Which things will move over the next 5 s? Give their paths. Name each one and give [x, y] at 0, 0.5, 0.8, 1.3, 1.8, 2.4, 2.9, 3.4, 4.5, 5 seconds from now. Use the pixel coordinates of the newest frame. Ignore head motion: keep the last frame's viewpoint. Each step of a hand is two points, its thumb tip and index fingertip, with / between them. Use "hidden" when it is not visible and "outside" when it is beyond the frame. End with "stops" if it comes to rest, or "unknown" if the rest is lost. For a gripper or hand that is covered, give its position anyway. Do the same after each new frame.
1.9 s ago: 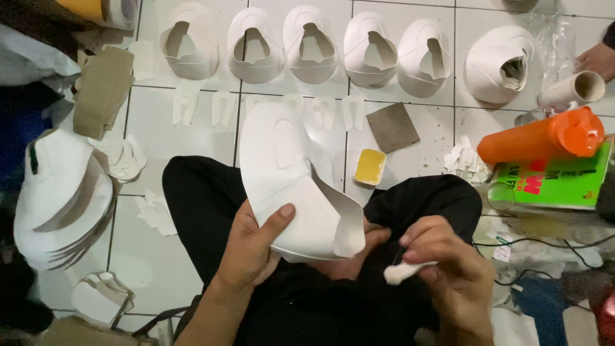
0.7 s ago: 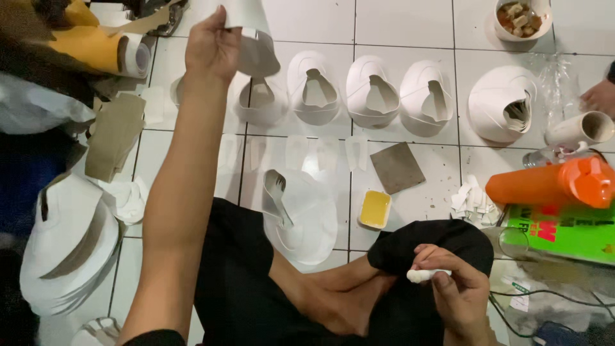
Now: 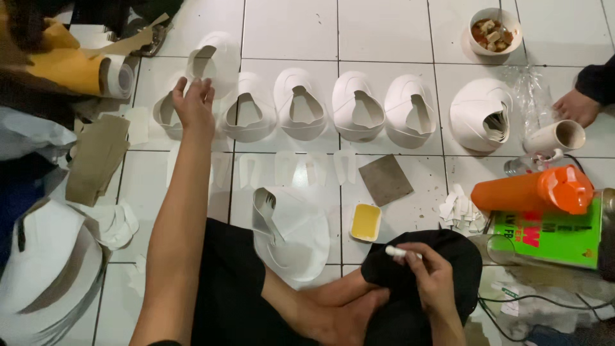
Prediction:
small white glue applicator: [402, 253] [398, 205] [396, 201] [385, 196] stops
white U-shaped eyelet piece: [176, 182] [176, 182] [176, 182] [164, 178] [168, 167] [243, 284] [296, 319] [351, 324] outside outside
white shoe upper: [169, 111] [169, 111] [169, 111] [169, 111] [169, 111] [169, 111] [174, 121] [132, 131] [208, 322] outside
left hand: [198, 87]/[186, 85] [234, 237]/[215, 223] [260, 233]/[236, 214] [187, 180]/[176, 173] [181, 172]/[179, 174] [248, 259]/[251, 253] [183, 146]/[170, 121] [128, 151]/[112, 152] [202, 290]/[179, 291] [288, 336]/outside
right hand: [412, 257]/[402, 252] [400, 214]/[402, 208] [393, 204]/[399, 201] [387, 197]/[401, 196] [415, 204]/[420, 202] [283, 272]/[277, 220] [322, 299]/[323, 292] [368, 304]/[364, 304] [340, 336]/[339, 323] outside

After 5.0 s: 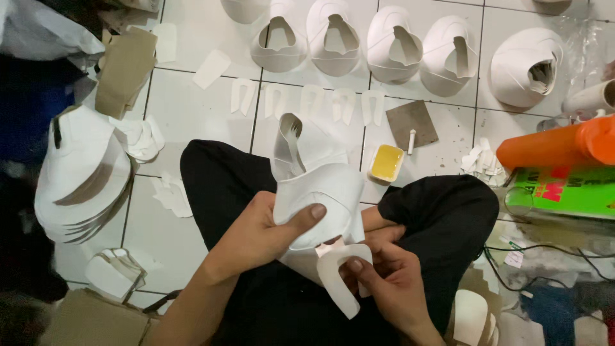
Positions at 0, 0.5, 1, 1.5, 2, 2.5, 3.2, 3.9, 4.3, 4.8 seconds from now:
white U-shaped eyelet piece: [338, 272] [353, 269] [355, 271] [356, 271] [354, 267] [376, 249] [391, 243] [395, 253] [390, 250] [382, 256]
white shoe upper: [319, 216] [351, 210] [360, 212] [358, 213] [343, 226] [364, 212] [360, 216] [355, 226] [360, 219] [356, 227]
left hand: [321, 214]/[307, 237] [354, 215]/[340, 240] [359, 223]/[345, 243] [360, 231]/[358, 240] [319, 258]/[342, 247] [345, 253]/[352, 240] [352, 253]/[335, 254] [359, 259]/[354, 245] [368, 263]/[368, 247] [363, 271]/[350, 243]
right hand: [353, 265]/[349, 266] [368, 258]/[364, 267] [372, 261]/[370, 272] [366, 262]/[370, 276] [356, 266]/[364, 270] [362, 261]/[367, 259] [392, 267]/[400, 250] [370, 256]/[380, 248] [367, 260]/[377, 255] [371, 266]/[381, 262]

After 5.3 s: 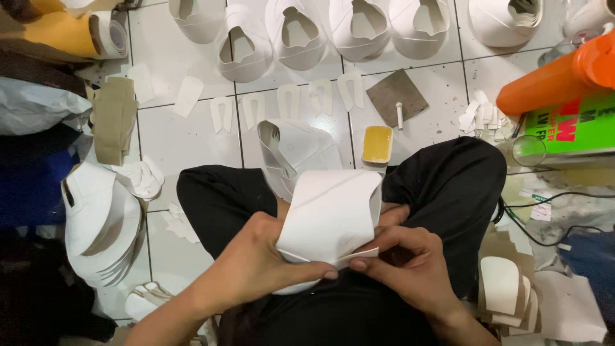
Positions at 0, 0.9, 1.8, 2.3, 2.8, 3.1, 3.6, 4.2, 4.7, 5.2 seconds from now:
white U-shaped eyelet piece: [346, 258] [345, 254] hidden hidden hidden hidden [345, 234] [347, 243] [354, 242] [354, 233]
white shoe upper: [327, 223] [317, 247] [326, 255] [334, 229] [323, 236] [297, 243] [307, 214] [306, 215] [319, 210] [318, 207]
left hand: [335, 280]/[322, 265] [329, 289]/[327, 266] [337, 277]/[338, 247] [336, 259]/[337, 246] [326, 265]/[325, 250] [263, 215]/[296, 210] [312, 236]/[322, 251] [315, 241]/[308, 272] [334, 223]/[318, 231] [329, 216]/[312, 190]
right hand: [354, 270]/[366, 267] [353, 260]/[367, 265] [343, 241]/[376, 255] [335, 244]/[345, 233] [346, 271]/[351, 239] [350, 262]/[345, 233] [351, 251]/[347, 231] [343, 269]/[338, 248] [349, 234]/[352, 221] [355, 225]/[356, 216]

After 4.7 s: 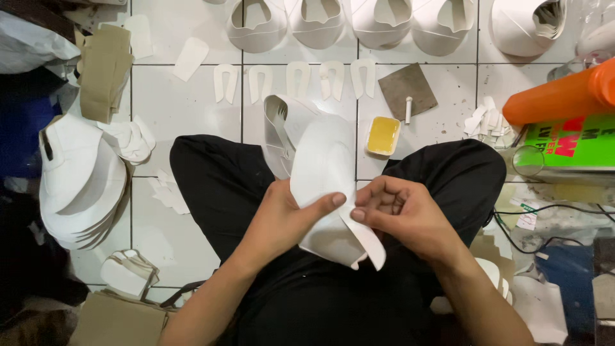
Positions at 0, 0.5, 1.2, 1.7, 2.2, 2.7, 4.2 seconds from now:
white U-shaped eyelet piece: [361, 229] [360, 220] [359, 219] [355, 207] [338, 185] [341, 197] [340, 214]
white shoe upper: [330, 192] [326, 190] [323, 179] [325, 175] [303, 158] [313, 176] [342, 194]
left hand: [346, 207]/[327, 214] [341, 199]/[323, 171] [346, 207]/[332, 194] [348, 190]/[336, 189] [331, 172]/[316, 179] [313, 177]/[315, 212] [318, 214]/[323, 190]
right hand: [356, 220]/[359, 207] [360, 212]/[361, 203] [358, 220]/[357, 210] [364, 216]/[361, 206] [364, 222]/[360, 220] [345, 217]/[341, 217] [348, 215]/[359, 200]

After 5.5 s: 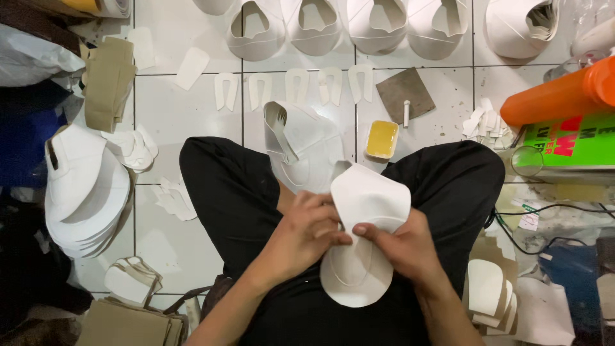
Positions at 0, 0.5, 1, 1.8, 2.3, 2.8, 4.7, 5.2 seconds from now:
white shoe upper: [365, 231] [361, 217] [362, 219] [363, 191] [383, 181] [383, 174] hidden [526, 2]
left hand: [349, 237]/[345, 231] [349, 243]/[338, 237] [346, 238]/[332, 233] [344, 225]/[337, 229] [326, 220]/[344, 234] [342, 231]/[343, 235] unknown
right hand: [354, 235]/[362, 221] [344, 234]/[364, 232] [412, 182]/[361, 196] [345, 214]/[363, 202] [356, 196]/[377, 189] [362, 196]/[380, 187] unknown

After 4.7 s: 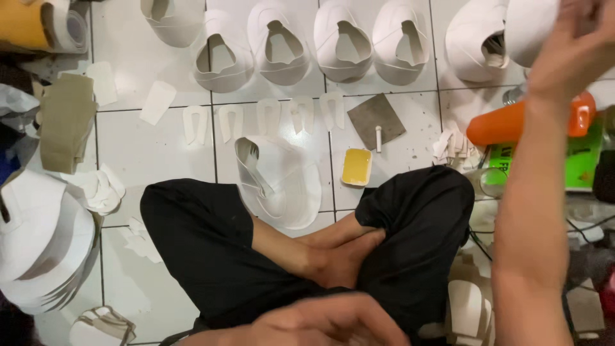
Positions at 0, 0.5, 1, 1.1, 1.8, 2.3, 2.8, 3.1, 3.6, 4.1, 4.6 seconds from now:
white shoe upper: [173, 19] [173, 19] [173, 19] [173, 19] [173, 19] [173, 19] [173, 19] outside [154, 1] [152, 11] [152, 11]
white U-shaped eyelet piece: [195, 124] [195, 124] [195, 124] [195, 124] [192, 117] [273, 216] [356, 221] [369, 236] [362, 238] [370, 245] [364, 254]
white shoe upper: [222, 54] [222, 54] [222, 54] [222, 54] [222, 54] [222, 54] [222, 54] [222, 54] [222, 54] [214, 39] [217, 265]

